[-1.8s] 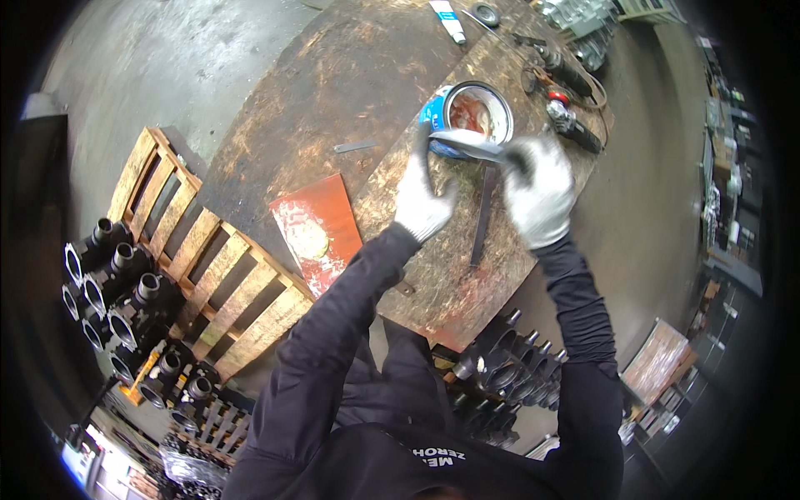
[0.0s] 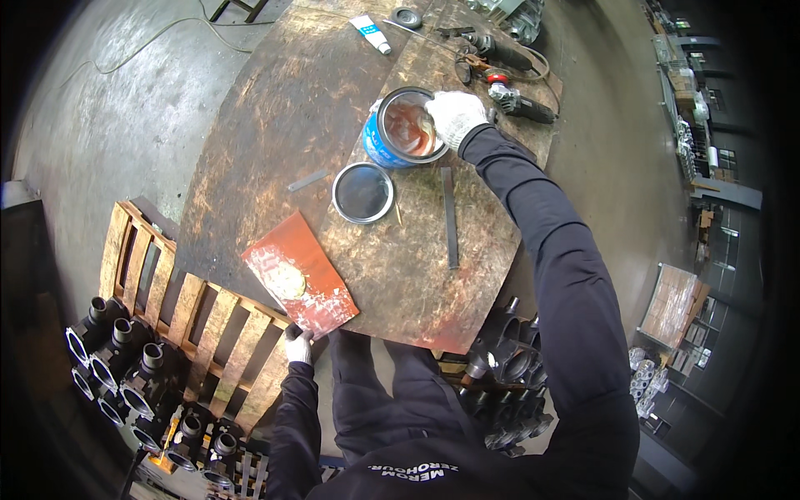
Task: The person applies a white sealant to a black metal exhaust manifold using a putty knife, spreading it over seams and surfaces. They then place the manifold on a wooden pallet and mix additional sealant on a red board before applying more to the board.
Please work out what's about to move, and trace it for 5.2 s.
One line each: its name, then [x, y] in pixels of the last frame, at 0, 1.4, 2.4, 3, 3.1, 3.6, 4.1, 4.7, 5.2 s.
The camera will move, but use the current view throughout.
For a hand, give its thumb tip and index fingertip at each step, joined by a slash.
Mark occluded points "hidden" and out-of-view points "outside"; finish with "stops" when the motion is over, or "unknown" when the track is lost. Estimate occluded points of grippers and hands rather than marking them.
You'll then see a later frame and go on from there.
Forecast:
red mixing board: [300, 275] [307, 282] [272, 250] [277, 281] [275, 285] [265, 273] [265, 223] [285, 99] [338, 95]
black-handled putty knife: hidden [431, 130] [426, 133] [417, 132] [416, 132] [410, 132] [437, 136] [481, 111] [486, 112]
left hand: [307, 332]/[298, 322] [316, 340]/[314, 317] [304, 312]/[292, 291] [304, 345]/[288, 312] [302, 346]/[286, 315] [297, 336]/[278, 303] [300, 284]/[286, 259] [340, 161]/[328, 148] [379, 159]/[368, 145]
right hand: [434, 113]/[435, 112] [436, 126]/[438, 129] [440, 136]/[437, 143] [402, 125]/[412, 128] [403, 125]/[415, 133] [413, 128]/[415, 136] [452, 142]/[446, 142] [511, 131]/[497, 129] [530, 141]/[514, 134]

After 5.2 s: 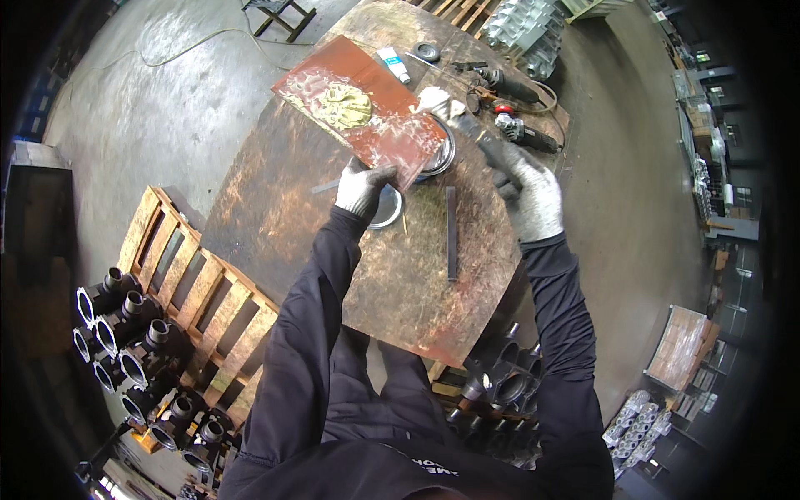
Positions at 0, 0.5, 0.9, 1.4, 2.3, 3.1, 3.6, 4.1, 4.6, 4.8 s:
round metal can lid: [386, 206] [386, 206] [386, 206] [386, 206] [384, 204] [426, 116] [419, 140] stops
red mixing board: [360, 112] [328, 179] [298, 236] [302, 269] stops
black-handled putty knife: [469, 126] [401, 226] [356, 265] [355, 282] stops
white and blue tube: [394, 64] [394, 64] [394, 64] [394, 64] [394, 64] [394, 64] [394, 64] [394, 64] [386, 65] [351, 70]
small white tube cap: [406, 80] [406, 80] [406, 80] [406, 80] [406, 80] [406, 80] [406, 80] [406, 80] [403, 147] [402, 186]
left hand: [389, 167]/[382, 156] [364, 239]/[359, 215] [338, 282]/[328, 260] [340, 298]/[332, 287] [355, 215]/[346, 207] [281, 203]/[257, 169] [265, 188]/[254, 177] [266, 190]/[259, 178] [273, 200]/[259, 181] [278, 202]/[260, 176]
right hand: [508, 152]/[497, 148] [436, 248]/[427, 222] [390, 281]/[375, 263] [379, 291]/[372, 277] [397, 207]/[418, 203] [442, 152]/[444, 135] [418, 175]/[438, 126] [410, 136]/[433, 109] [388, 84]/[395, 73] [370, 82]/[376, 73]

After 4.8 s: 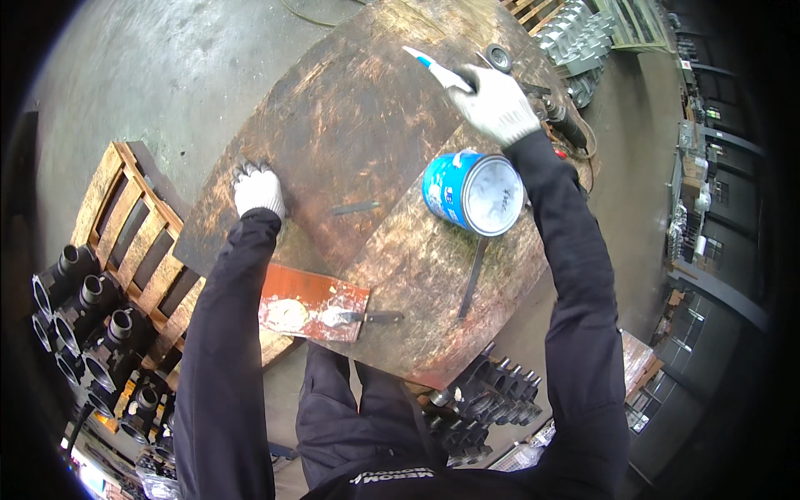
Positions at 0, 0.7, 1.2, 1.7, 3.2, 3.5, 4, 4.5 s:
white and blue tube: [435, 69] [404, 436] [399, 439] [374, 427] [348, 356] [352, 354] [358, 350] [365, 346]
small white tube cap: [460, 245] [416, 438] [424, 462] [391, 448] [394, 318] [393, 310] stops
left hand: [275, 201]/[256, 165] [395, 430]/[393, 421] [400, 448]/[387, 435] [377, 439]/[363, 424] [344, 329]/[351, 332] [347, 329]/[352, 330] [348, 324]/[357, 328] [349, 322]/[361, 327]
right hand: [451, 93]/[457, 79] [420, 432]/[430, 412] [415, 464]/[416, 445] [391, 449]/[390, 432] [395, 320]/[400, 311] [393, 310]/[399, 301] stops

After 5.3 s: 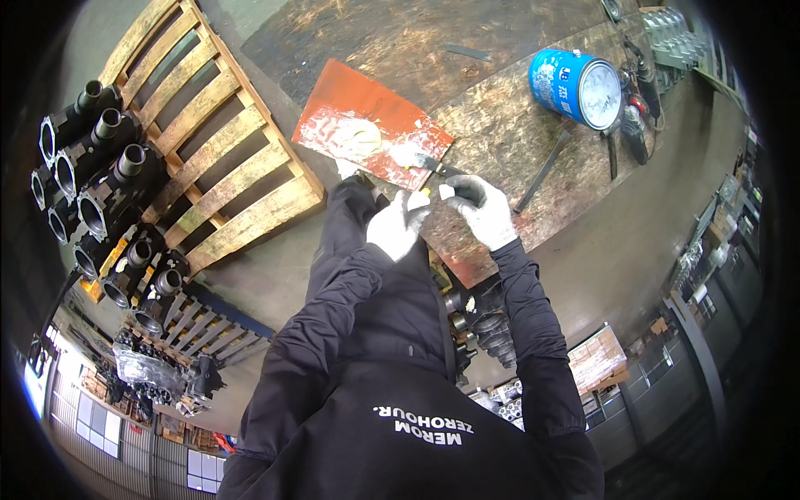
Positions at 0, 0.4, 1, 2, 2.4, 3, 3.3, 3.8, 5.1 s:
red mixing board: [371, 126] [371, 126] [371, 126] [375, 127] [372, 127] [330, 237] [290, 300] [234, 359] [227, 389]
black-handled putty knife: [436, 166] [436, 166] [436, 166] [436, 166] [443, 170] [454, 309] [380, 365] [313, 428] [289, 429]
white and blue tube: [415, 203] [423, 207] [422, 212] [527, 21] stops
small white tube cap: [446, 191] [440, 204] [443, 216] [503, 17] stops
left hand: [423, 211]/[414, 194] [428, 221]/[414, 199] [416, 220]/[413, 205] [363, 170]/[355, 160] [374, 165]/[355, 142] [354, 291]/[347, 278] [324, 349]/[314, 325] [273, 397]/[261, 378] [269, 420]/[261, 408]
right hand: [450, 202]/[451, 185] [446, 208]/[440, 195] [442, 220]/[442, 208] [447, 173]/[464, 150] [450, 189]/[460, 164] [484, 343]/[480, 327] [412, 405]/[401, 392] [335, 462]/[325, 453] [320, 460]/[298, 455]

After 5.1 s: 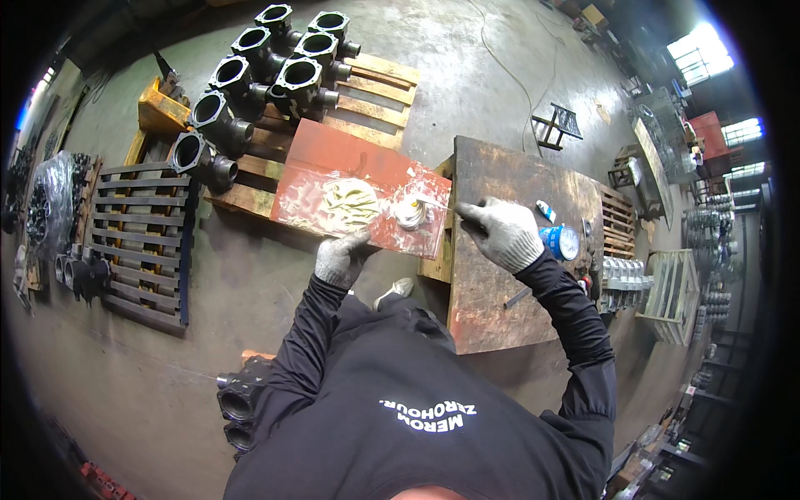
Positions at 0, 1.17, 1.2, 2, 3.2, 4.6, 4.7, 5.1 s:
black-handled putty knife: [448, 209] [432, 232] [437, 233] [431, 230] [436, 242] [433, 232] [442, 237] [443, 218]
left hand: [361, 233]/[367, 221] [354, 236]/[360, 223] [353, 235]/[359, 222] [349, 241]/[352, 221] [357, 246]/[355, 235] [354, 250]/[356, 236] stops
right hand: [464, 230]/[455, 214] [455, 244]/[446, 227] [455, 243]/[447, 226] [453, 244]/[445, 226] [454, 249]/[446, 233] [456, 252]/[447, 237] [460, 248]/[453, 232] [462, 242]/[454, 227]

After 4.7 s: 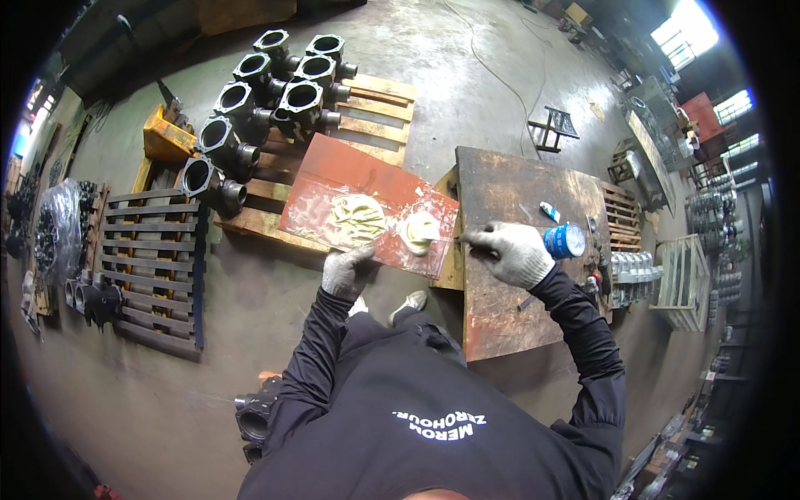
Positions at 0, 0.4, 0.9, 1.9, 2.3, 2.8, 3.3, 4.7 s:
black-handled putty knife: [452, 241] [452, 223] [450, 242] [451, 229] [442, 243] [451, 227] [457, 250] [450, 236]
left hand: [372, 265]/[371, 249] [370, 267]/[373, 252] [370, 249]/[373, 231] [371, 261]/[368, 249] stops

